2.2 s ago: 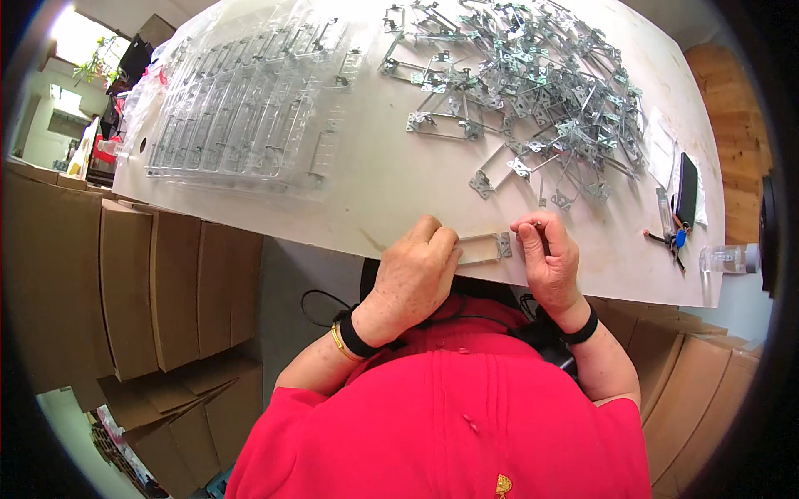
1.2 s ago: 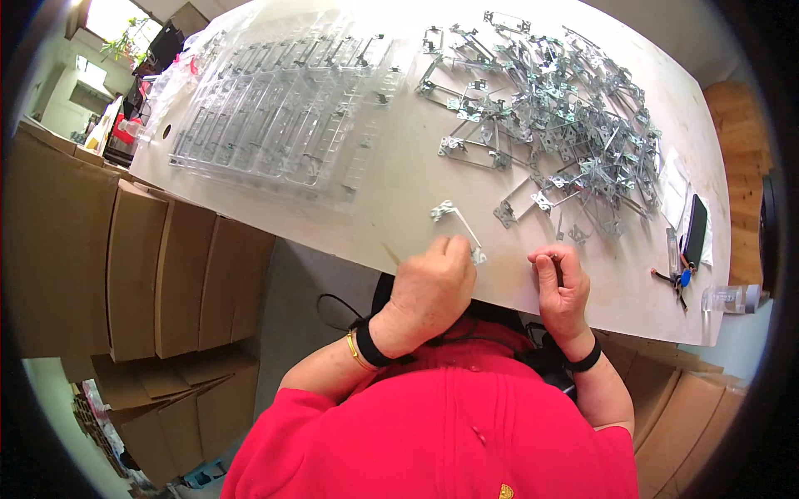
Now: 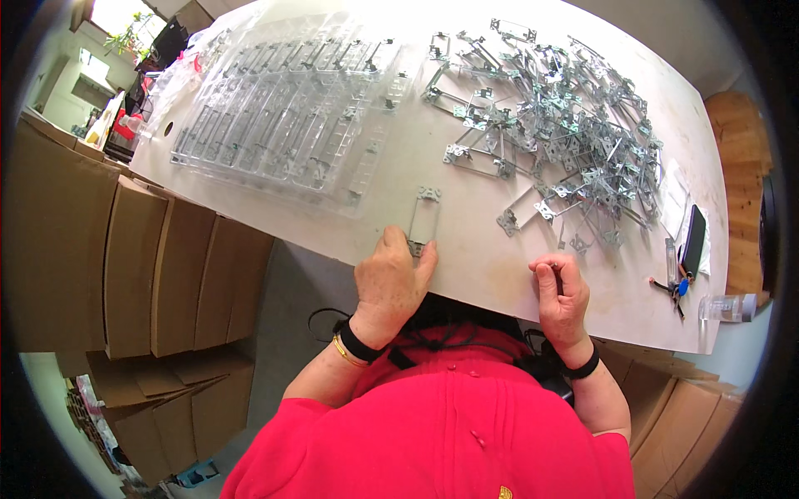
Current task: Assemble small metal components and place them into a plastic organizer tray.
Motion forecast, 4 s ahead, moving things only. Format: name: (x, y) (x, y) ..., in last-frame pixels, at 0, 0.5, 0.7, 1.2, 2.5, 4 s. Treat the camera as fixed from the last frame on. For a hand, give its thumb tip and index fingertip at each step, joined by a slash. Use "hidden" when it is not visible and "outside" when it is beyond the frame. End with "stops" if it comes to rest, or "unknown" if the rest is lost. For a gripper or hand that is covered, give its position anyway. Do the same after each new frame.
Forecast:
rectangular metal frame bracket: (423, 221) (425, 219) (413, 206) (377, 181) (373, 154) (385, 143)
left hand: (432, 246)/(402, 245) (420, 242)/(396, 236) (411, 235)/(388, 227) (387, 209)/(359, 205) (379, 202)/(366, 183) (390, 233)/(386, 169)
right hand: (540, 266)/(541, 266) (539, 265)/(540, 263) (539, 266)/(540, 264) (538, 266)/(540, 266) (539, 263)/(541, 265) (413, 185)/(406, 174)

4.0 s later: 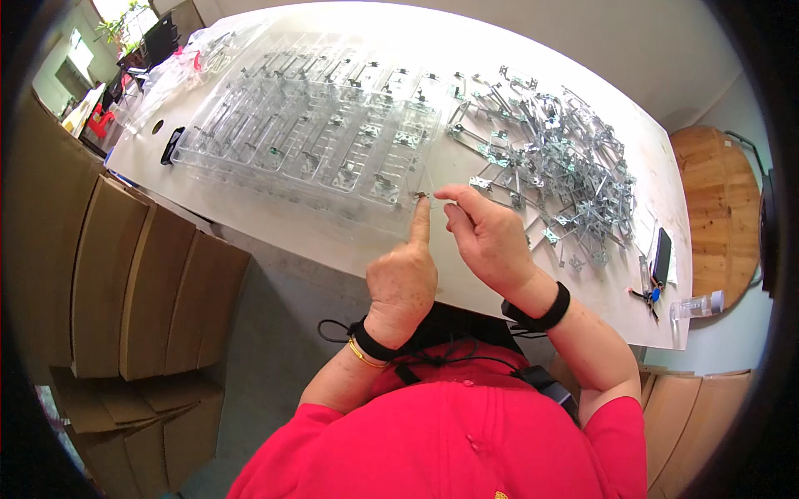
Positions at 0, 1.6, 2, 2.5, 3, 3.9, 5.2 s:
rectangular metal frame bracket: (536, 230) (536, 230) (536, 230) (536, 230) (536, 230) (536, 230) (522, 242)
left hand: (412, 257)/(417, 196) (417, 246)/(391, 212) (417, 246)/(394, 215) (419, 245)/(393, 210) (412, 248)/(391, 210) (432, 258)/(410, 216) (500, 273)/(505, 244)
right hand: (451, 212)/(444, 201) (415, 199)/(416, 196) (412, 193)/(411, 191) (420, 192)/(419, 183) (421, 238)/(406, 202) (479, 248)/(484, 228) (555, 304)/(560, 298)

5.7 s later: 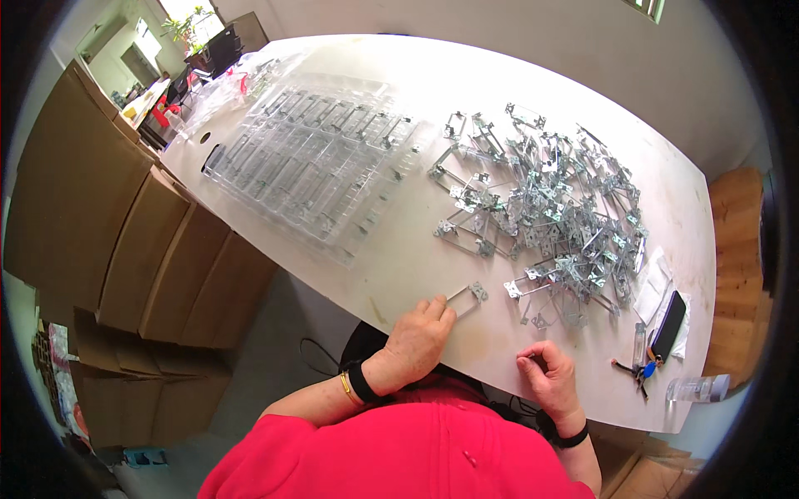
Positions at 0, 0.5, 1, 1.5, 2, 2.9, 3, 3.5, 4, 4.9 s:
rectangular metal frame bracket: (461, 302) (458, 313) (453, 322) (443, 320) (450, 322) (449, 333) stops
small metal pin: hidden hidden hidden hidden (489, 345) (481, 318) (481, 317) stops
right hand: (520, 362)/(525, 358) (521, 359)/(526, 357) (522, 356)/(526, 355) (504, 351)/(503, 344) (490, 351)/(493, 344) (487, 320)/(493, 315) (486, 319)/(491, 316) (483, 317)/(489, 316) (483, 318)/(487, 315) (480, 318)/(482, 315)

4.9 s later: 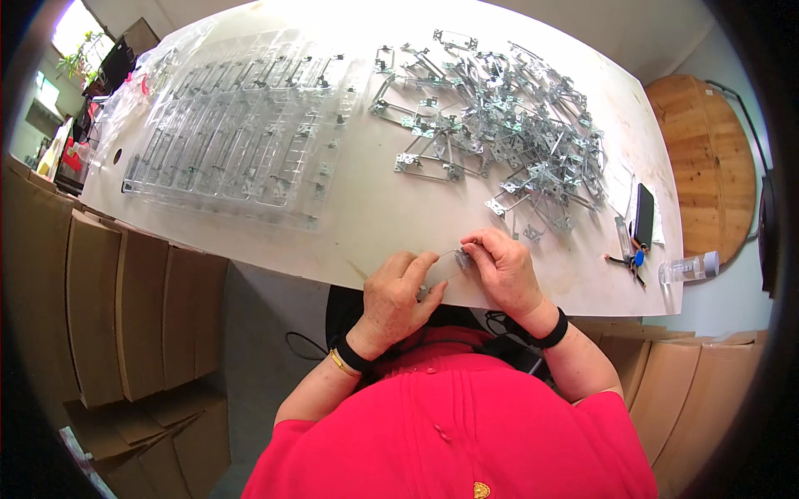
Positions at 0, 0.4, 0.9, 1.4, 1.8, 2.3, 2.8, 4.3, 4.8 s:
small metal pin: (462, 247) (474, 243) (473, 258) (471, 256) (469, 257) (470, 259) (473, 258) (461, 270) (466, 265)
right hand: (468, 246)/(469, 243) (481, 242)/(479, 236) (482, 262)/(477, 254) (478, 261)/(479, 257) (477, 262)/(480, 259) (476, 263)/(478, 259) (481, 258)/(485, 256) (469, 277)/(469, 271) (475, 271)/(472, 265)

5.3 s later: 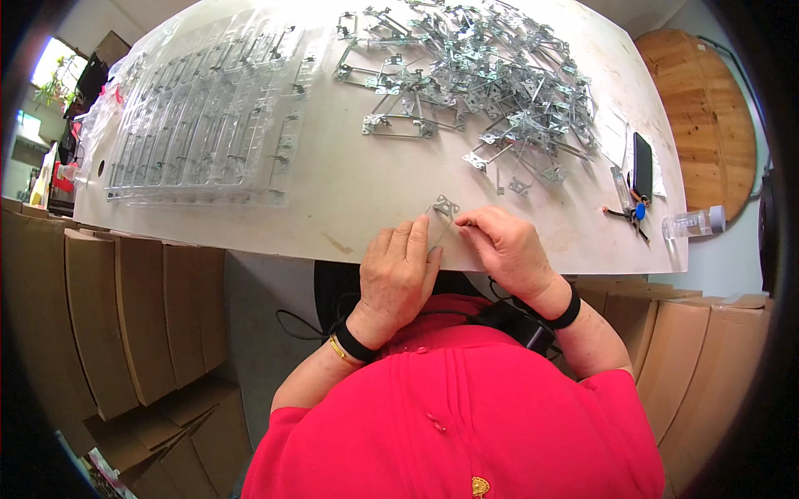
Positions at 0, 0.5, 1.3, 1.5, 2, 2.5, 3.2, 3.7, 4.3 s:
small metal pin: (454, 223) (461, 214) (459, 212) (455, 214) (461, 210) (449, 204) (447, 207) (447, 205) (463, 203)
right hand: (467, 229)/(464, 220) (470, 218)/(466, 208) (466, 217)/(469, 212) (464, 218)/(465, 211) (469, 213)/(470, 208) (459, 205)/(458, 200) (456, 205)/(460, 203) (455, 207)/(457, 201) (470, 200)/(475, 198)

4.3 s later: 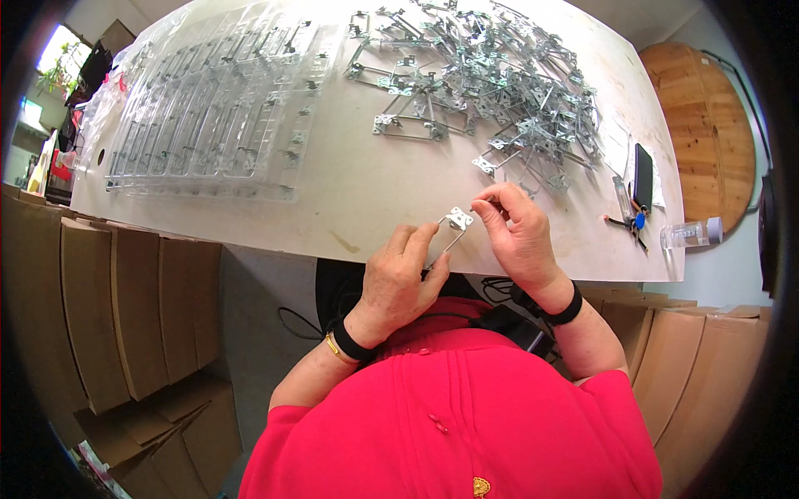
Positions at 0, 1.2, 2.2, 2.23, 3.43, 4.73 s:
rectangular metal frame bracket: (443, 241) (420, 210) (388, 200) (387, 200) (374, 144) (323, 47)
small metal pin: (471, 207) (526, 245) stops
left hand: (440, 256)/(436, 226) (451, 213)/(430, 214) (398, 225)/(369, 231) (397, 225)/(367, 230) (379, 170)/(351, 166) (337, 71)/(318, 76)
right hand: (478, 204)/(482, 202) (532, 239)/(534, 239) (536, 247)/(538, 244) (536, 247)/(538, 244) (534, 244)/(537, 240) (529, 246)/(532, 241)

